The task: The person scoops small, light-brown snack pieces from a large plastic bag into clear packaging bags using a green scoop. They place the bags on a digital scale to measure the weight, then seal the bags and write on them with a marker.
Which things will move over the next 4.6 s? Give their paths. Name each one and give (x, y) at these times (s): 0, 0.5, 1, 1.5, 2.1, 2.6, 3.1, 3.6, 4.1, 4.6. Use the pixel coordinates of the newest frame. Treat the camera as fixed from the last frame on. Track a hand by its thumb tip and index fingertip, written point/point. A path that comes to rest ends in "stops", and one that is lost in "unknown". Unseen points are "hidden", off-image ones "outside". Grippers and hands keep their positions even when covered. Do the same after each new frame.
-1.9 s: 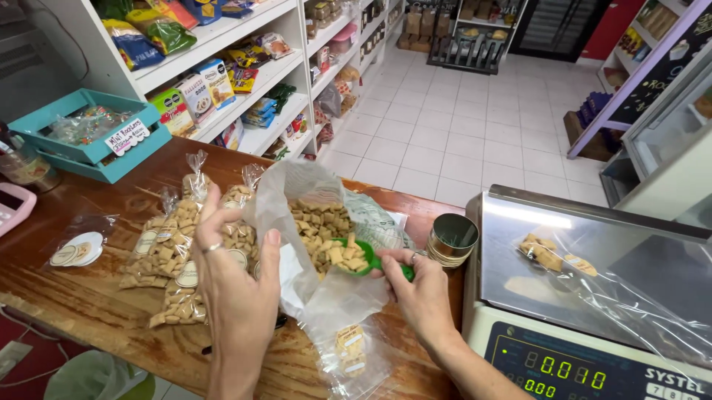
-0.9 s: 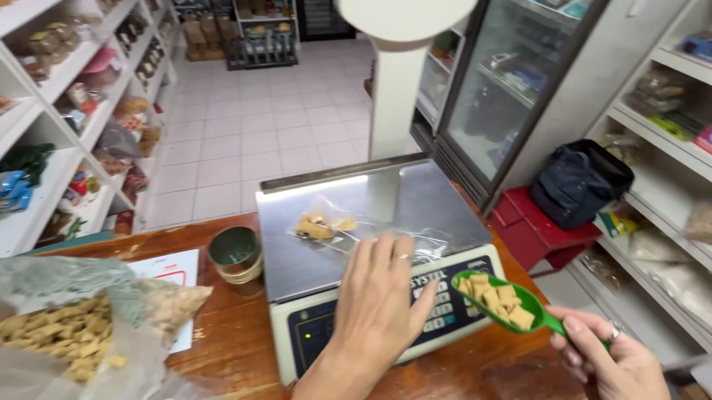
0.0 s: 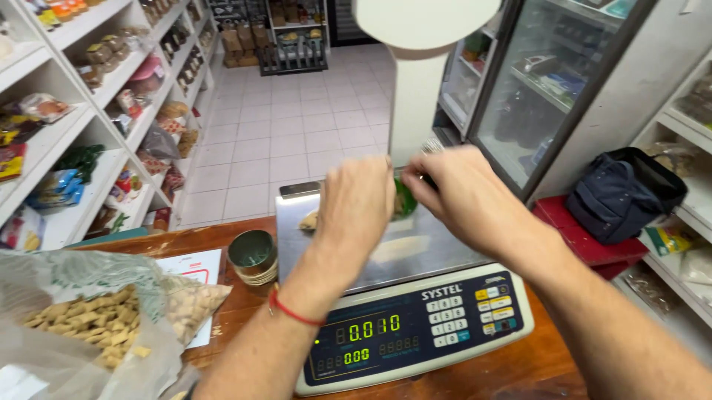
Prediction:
green plastic scoop: (404, 198) (404, 214) (521, 237) (43, 328) (133, 315) (17, 364) (91, 377) (523, 358) (569, 336) (502, 321)
large translucent plastic bag of snacks: (89, 322) (89, 322) (89, 322) (87, 340) (105, 299) (38, 372) (91, 336) stops
clear snack packaging bag with round label: (316, 221) (337, 224) (378, 242) (378, 242) (378, 242) (378, 242) (378, 242) (378, 242) (366, 245) (363, 246)
left hand: (387, 171)/(382, 184) (383, 194)/(385, 205) (185, 383)/(154, 358) outside outside outside outside (397, 350)/(400, 310) (425, 306)/(444, 281) (443, 289)/(442, 288)
right hand: (405, 185)/(409, 190) (423, 211)/(424, 203) (538, 239)/(524, 248) (88, 359)/(82, 351) (111, 328)/(110, 331) (52, 361)/(52, 349) (154, 372)/(140, 365) outside/(589, 379) (657, 374)/(628, 356) (579, 344)/(550, 327)

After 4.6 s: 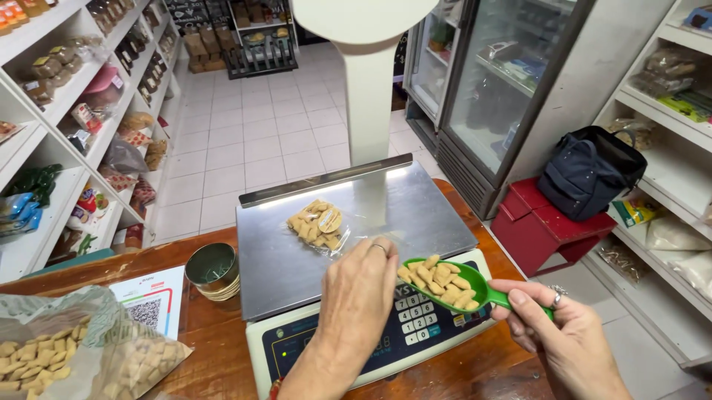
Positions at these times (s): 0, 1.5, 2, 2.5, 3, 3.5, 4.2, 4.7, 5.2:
green plastic scoop: (454, 286) (411, 254) outside outside outside outside (320, 299) (524, 284) (489, 290)
large translucent plastic bag of snacks: (67, 347) (67, 347) (45, 356) (78, 297) (162, 274) (91, 289) (55, 304) stops
clear snack packaging bag with round label: (328, 231) (343, 223) (343, 223) (343, 223) (343, 223) (343, 223) (343, 223) (347, 225) (341, 230)
left hand: (394, 259)/(393, 259) (213, 392)/(198, 371) outside outside outside outside (161, 373)/(129, 345) (428, 261)/(419, 246) (394, 276)/(386, 267)
right hand: (520, 298)/(496, 286) (481, 273)/(466, 254) (16, 381)/outside outside/(1, 357) (106, 326)/(97, 321) (8, 297)/(2, 303) (380, 304)/(363, 295) (605, 308)/(579, 298) (563, 305)/(538, 294)

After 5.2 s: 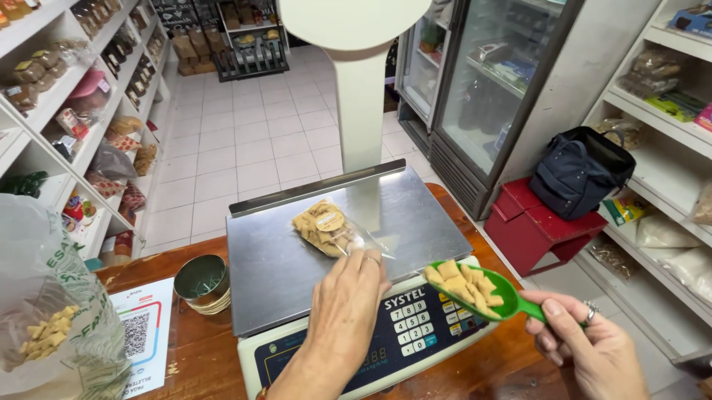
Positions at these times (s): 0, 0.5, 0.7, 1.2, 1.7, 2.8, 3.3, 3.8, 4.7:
green plastic scoop: (481, 292) (467, 305) (467, 302) (460, 306) (313, 181) outside hidden hidden (381, 322)
large translucent plastic bag of snacks: (50, 311) (50, 311) (50, 311) (50, 311) (50, 311) (72, 319) (93, 302) (122, 306) (37, 339)
clear snack packaging bag with round label: (334, 233) (337, 234) (341, 237) (346, 241) (328, 207) (331, 246) stops
left hand: (386, 281)/(378, 272) (374, 280)/(374, 283) (385, 285)/(386, 286) (400, 297)/(406, 278) (291, 129)/(288, 140) outside outside outside outside/(164, 368)
right hand: (553, 306)/(529, 295) (542, 324)/(518, 315) (544, 323)/(519, 312) (523, 317)/(500, 307) (307, 165)/(333, 178) (65, 303)/(34, 282) outside (82, 355)/(92, 349) (450, 336)/(427, 324)

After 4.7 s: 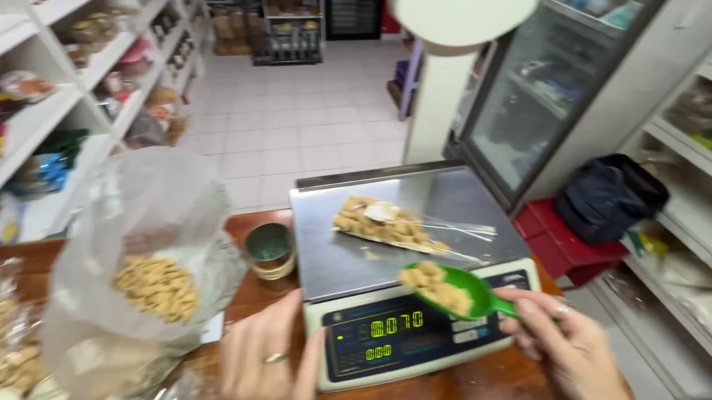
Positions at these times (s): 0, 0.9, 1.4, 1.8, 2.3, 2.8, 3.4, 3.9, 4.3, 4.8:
green plastic scoop: (456, 292) (467, 223) (517, 226) (453, 195) hidden hidden (172, 270) (257, 251) (546, 257) (512, 244)
large translucent plastic bag of snacks: (145, 272) (145, 272) (145, 272) (145, 272) (141, 278) (199, 299) (145, 294) (142, 282) stops
left hand: (320, 331)/(295, 296) (468, 251)/(474, 246) (399, 256)/(403, 250) (83, 362)/(48, 341) (142, 393)/(48, 388) (98, 384)/(64, 366) outside outside/(223, 381) (392, 319)/(388, 283) (487, 248)/(493, 239)
right hand: (528, 308)/(501, 298) (511, 240)/(499, 223) (570, 258)/(559, 237) (521, 213)/(507, 195) (166, 294)/(166, 291) (199, 295)/(199, 303) (209, 248)/(202, 254) (316, 241)/(299, 243) (618, 269)/(591, 264) (556, 243)/(535, 241)

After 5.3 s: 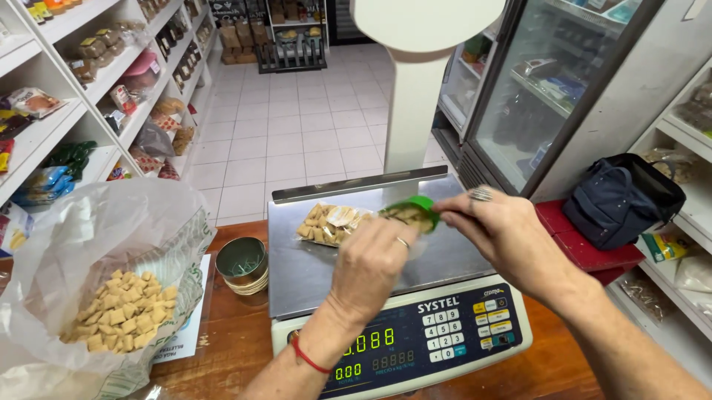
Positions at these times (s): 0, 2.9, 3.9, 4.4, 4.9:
green plastic scoop: (414, 213) hidden hidden outside outside
clear snack packaging bag with round label: (343, 226) (348, 249) stops
small twist tie: hidden hidden hidden (246, 262) (428, 362)
right hand: (449, 220)/(437, 205) (237, 271)/(227, 264) (223, 276)/(222, 277) (249, 270)/(246, 260) (441, 376)/(437, 368)

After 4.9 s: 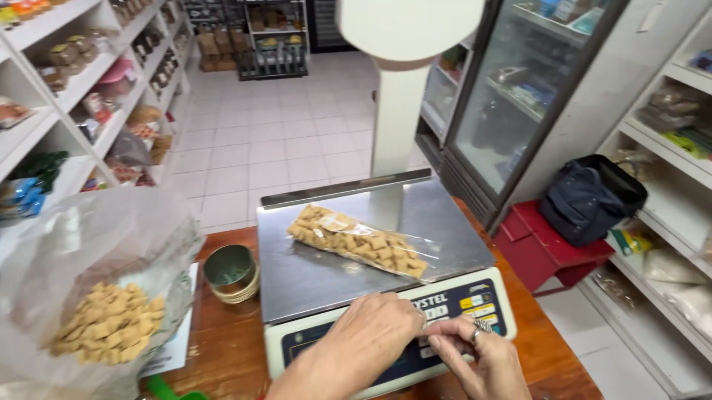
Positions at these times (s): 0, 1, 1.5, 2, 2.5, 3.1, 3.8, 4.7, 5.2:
clear snack packaging bag with round label: (358, 241) (350, 220) (324, 207) (301, 233) (326, 234) (323, 231) (316, 225) (315, 217) (322, 220)
small twist tie: (423, 331) hidden hidden hidden hidden (415, 149) (332, 177) (322, 182) (327, 182)
left hand: (412, 328)/(409, 333) (380, 159)/(378, 177) (318, 146)/(301, 140) (310, 157)/(293, 147) (374, 194)/(378, 188) (353, 179)/(342, 192) (332, 193)/(324, 185) (315, 180)/(313, 173) (327, 196)/(319, 191)
right hand: (435, 345)/(431, 338) (413, 209)/(412, 210) (363, 131)/(368, 130) (378, 160)/(371, 160) (372, 159)/(366, 154) (418, 137)/(413, 134) (318, 179)/(316, 189) (311, 209)/(316, 171) (327, 178)/(329, 175)

